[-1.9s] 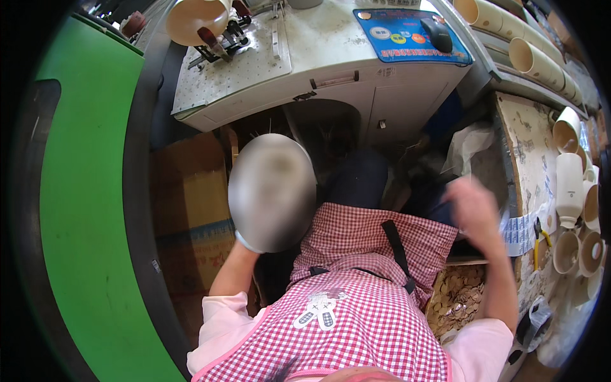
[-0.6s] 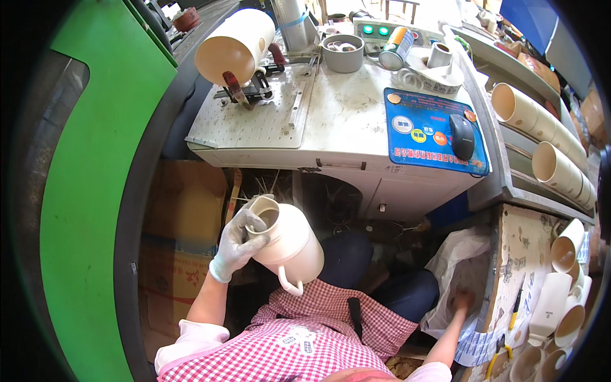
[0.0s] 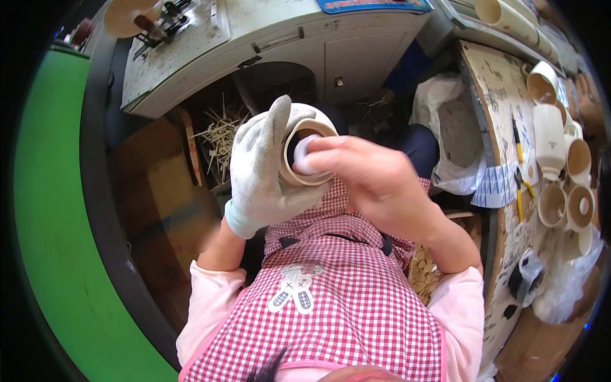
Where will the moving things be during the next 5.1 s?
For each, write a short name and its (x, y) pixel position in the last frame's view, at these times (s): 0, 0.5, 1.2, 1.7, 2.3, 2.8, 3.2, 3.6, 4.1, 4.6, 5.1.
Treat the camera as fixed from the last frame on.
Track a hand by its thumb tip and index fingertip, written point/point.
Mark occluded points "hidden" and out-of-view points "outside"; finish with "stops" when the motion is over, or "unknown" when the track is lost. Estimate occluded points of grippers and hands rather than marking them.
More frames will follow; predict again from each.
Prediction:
cream plastic jug shell: (304, 138) (302, 143) (323, 135) (405, 176) (363, 132) (350, 159) (364, 156) (370, 156) (364, 150) (357, 156) (365, 160)
cream plastic jug shell: (132, 14) (132, 14) (132, 14) (132, 14) (132, 14) (140, 1) outside outside hidden hidden hidden
left hand: (324, 175)/(290, 94) (337, 192)/(328, 128) (357, 193)/(385, 142) (296, 149)/(321, 161) (327, 160)/(351, 139) (323, 176)/(345, 156) (315, 179)/(338, 158) (325, 178)/(343, 159) (322, 165)/(331, 152) (328, 170)/(335, 160) (345, 177)/(351, 165)
right hand: (342, 174)/(310, 157) (346, 196)/(337, 189) (358, 208)/(356, 192) (456, 155)/(443, 148) (355, 23)/(350, 34) outside outside (480, 7)/(490, 9) (475, 68)/(476, 72) (433, 240)/(439, 236) (433, 209)/(428, 202)

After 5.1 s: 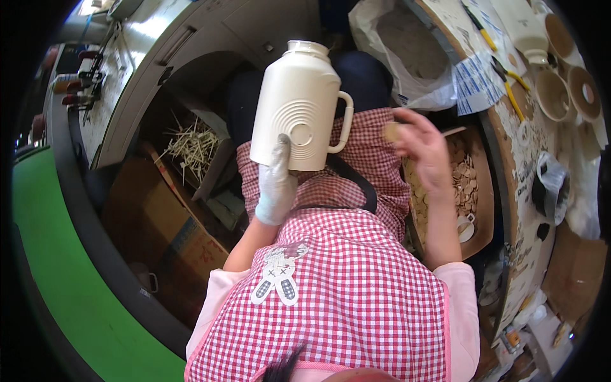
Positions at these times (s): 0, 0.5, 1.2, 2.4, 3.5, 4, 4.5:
cream plastic jug shell: (296, 110) (280, 104) (274, 112) (275, 106) (275, 101) (279, 112) (264, 107)
yellow and black knife: (479, 27) (479, 27) (479, 27) (479, 27) (292, 112) hidden hidden
small round tan disc: (391, 132) (299, 132) (280, 141) (273, 131) (276, 108) (286, 111) (285, 103)
left hand: (276, 137)/(287, 121) (280, 137)/(281, 123) (273, 142)/(263, 125) (273, 143)/(264, 120) (262, 124)/(272, 106) (268, 126)/(282, 115) (282, 118)/(293, 121)
right hand: (404, 134)/(397, 128) (307, 129)/(308, 129) (281, 134)/(304, 119) (284, 136)/(312, 102) (306, 121)/(283, 94) (322, 134)/(288, 112) (322, 135)/(292, 109)

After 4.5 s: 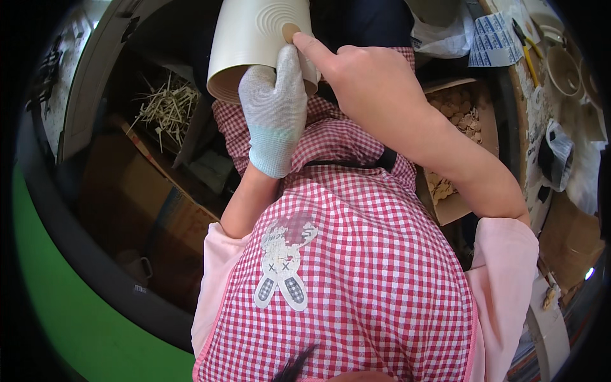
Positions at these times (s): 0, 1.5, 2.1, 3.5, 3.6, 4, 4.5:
cream plastic jug shell: (260, 40) (327, 5) hidden hidden hidden hidden hidden
yellow and black knife: hidden outside outside (504, 0) stops
left hand: (288, 49)/(299, 55) (188, 33)/outside unknown
right hand: (337, 71)/(300, 39) outside outside (511, 23)/(491, 17) (503, 26)/(487, 24) unknown

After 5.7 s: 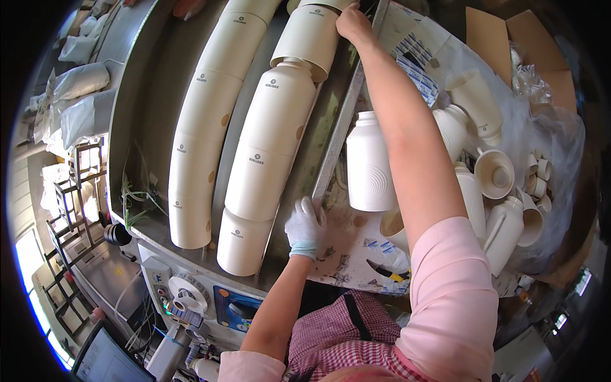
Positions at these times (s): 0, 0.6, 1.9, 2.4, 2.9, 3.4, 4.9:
cream plastic jug shell: (243, 244) (243, 244) (243, 244) (243, 244) (243, 244) (243, 244) (261, 179)
cream plastic jug shell: (258, 181) (258, 181) (258, 181) (258, 181) (258, 181) (258, 181) (270, 131)
cream plastic jug shell: (282, 107) (282, 107) (282, 107) (282, 107) (282, 107) (282, 107) (290, 68)
cream plastic jug shell: (309, 38) (303, 38) (308, 34) outside (545, 154) (541, 166) (541, 166)
left hand: (321, 210)/(307, 200) (316, 208)/(302, 198) (313, 208)/(299, 198) (312, 206)/(298, 197) (311, 205)/(296, 195) (312, 203)/(300, 195) (320, 197)/(313, 186)
right hand: (345, 12)/(356, 3) (422, 18)/(427, 14) (317, 66)/(332, 33) (356, 29)/(386, 2) (533, 166)/(531, 160) (352, 199)/(349, 191) (254, 216)/(234, 215)

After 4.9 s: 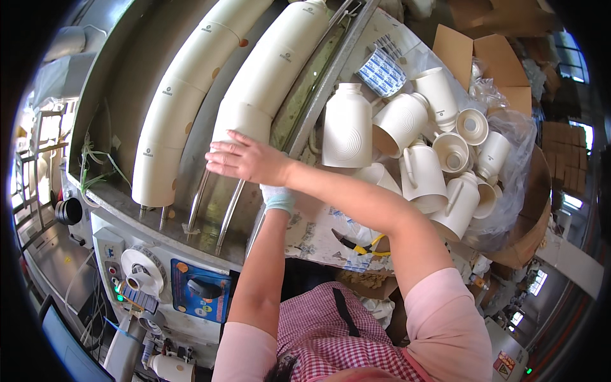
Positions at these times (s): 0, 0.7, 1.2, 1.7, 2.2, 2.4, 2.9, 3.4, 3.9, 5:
cream plastic jug shell: (172, 369) (172, 369) (172, 369) (172, 369) (172, 369) (171, 371) (200, 232) (245, 129) hidden hidden
cream plastic jug shell: (241, 132) (276, 62) (263, 72) (248, 99) (248, 99) (248, 99) (248, 99) hidden hidden hidden
cream plastic jug shell: (265, 81) (304, 23) (289, 38) (265, 62) (265, 62) (265, 62) (265, 62) hidden hidden hidden
cream plastic jug shell: (298, 31) (308, 16) (314, 7) (291, 24) (291, 24) (291, 24) (291, 24) hidden hidden hidden
left hand: (289, 164)/(283, 154) (291, 169)/(284, 159) (294, 167)/(288, 157) (302, 191)/(299, 187) (289, 334)/(290, 335) (291, 334)/(292, 334) (283, 331)/(285, 332) (277, 321)/(277, 321) (277, 312)/(275, 311) (268, 367)/(261, 368)
right hand: (228, 169)/(209, 165) (272, 74)/(244, 66) (256, 76)/(238, 61) (244, 230)/(228, 218) (204, 369)/(178, 357) (190, 364)/(169, 359) (236, 241)/(240, 212) (258, 131)/(273, 103) (280, 308)/(287, 307) (286, 327)/(280, 323)

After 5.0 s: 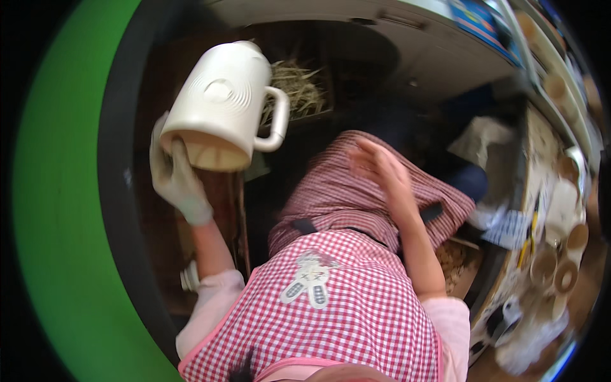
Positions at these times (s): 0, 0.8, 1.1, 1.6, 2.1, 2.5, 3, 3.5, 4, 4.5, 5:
cream plastic jug shell: (221, 105) (389, 185) (386, 184) (381, 189) (331, 133) (323, 161) (304, 136) (296, 142) (214, 75) (276, 75) (315, 88)
yellow and black knife: (533, 204) (533, 204) (533, 204) (534, 198) (463, 160) (368, 159) (367, 189) (365, 212) (484, 203) (541, 196) (541, 196)
left hand: (177, 145)/(171, 125) (433, 133)/(429, 138) (430, 131)/(431, 142) (405, 159)/(403, 153) (343, 175)/(345, 138) (332, 187)/(333, 162) (352, 187)/(354, 171) (329, 199)/(327, 182) (203, 68)/(175, 49) (243, 39)/(208, 15) (304, 34)/(275, 18)
right hand: (383, 150)/(362, 144) (407, 242)/(405, 225) (390, 236)/(386, 219) (533, 203)/(539, 203) (473, 184)/(459, 185) (386, 172)/(393, 167) (361, 155)/(378, 164) (346, 190)/(357, 220) (522, 148)/(523, 150) (483, 168)/(480, 166) (468, 172)/(467, 172)

